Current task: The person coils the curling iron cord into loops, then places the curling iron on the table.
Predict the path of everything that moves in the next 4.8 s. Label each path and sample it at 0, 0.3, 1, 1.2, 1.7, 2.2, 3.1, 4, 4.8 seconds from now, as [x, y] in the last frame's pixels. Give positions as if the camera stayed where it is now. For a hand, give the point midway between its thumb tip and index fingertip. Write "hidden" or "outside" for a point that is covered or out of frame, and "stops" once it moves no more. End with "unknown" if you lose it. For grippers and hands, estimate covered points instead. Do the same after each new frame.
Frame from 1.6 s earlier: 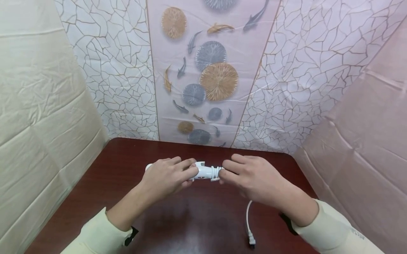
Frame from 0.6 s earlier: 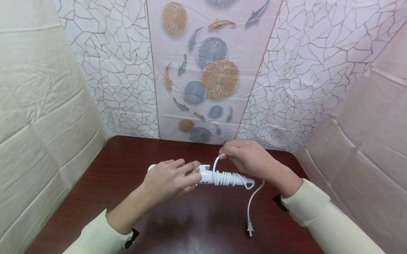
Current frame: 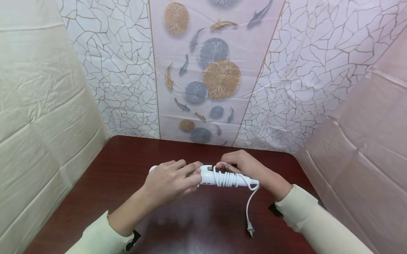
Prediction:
white curling iron with cord: [204, 176] [203, 172] [199, 165] [198, 164] [199, 166] [201, 170] [203, 175] [203, 178] [204, 182]
left hand: [200, 178] [199, 175] [197, 167] [197, 167] [198, 169] [200, 172] [201, 178] [200, 182] [203, 184]
right hand: [224, 168] [222, 172] [216, 185] [217, 185] [217, 186] [219, 182] [222, 177] [220, 163] [222, 174]

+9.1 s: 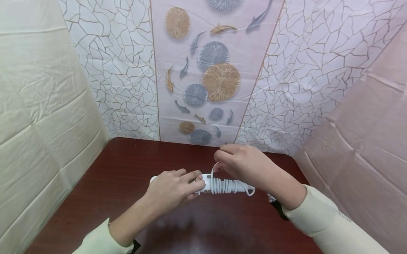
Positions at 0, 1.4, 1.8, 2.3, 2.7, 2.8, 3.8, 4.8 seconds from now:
white curling iron with cord: [203, 183] [205, 181] [207, 181] [205, 174] [202, 170] [201, 170] [206, 179] [205, 184]
left hand: [201, 187] [203, 182] [203, 182] [204, 176] [202, 175] [202, 175] [203, 183] [203, 188]
right hand: [221, 167] [222, 173] [220, 179] [216, 185] [213, 185] [213, 186] [215, 185] [214, 180]

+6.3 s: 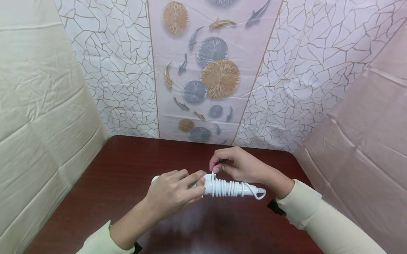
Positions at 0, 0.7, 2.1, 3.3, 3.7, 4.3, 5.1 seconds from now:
white curling iron with cord: [208, 186] [209, 185] [210, 184] [205, 183] [205, 184] [204, 187] [202, 195]

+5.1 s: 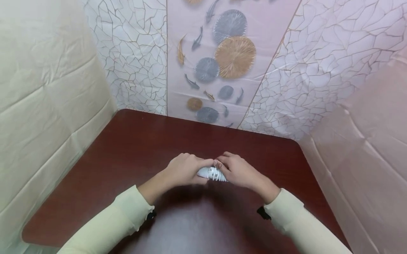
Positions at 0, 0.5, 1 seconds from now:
right hand: [218, 165] [221, 181] [220, 179]

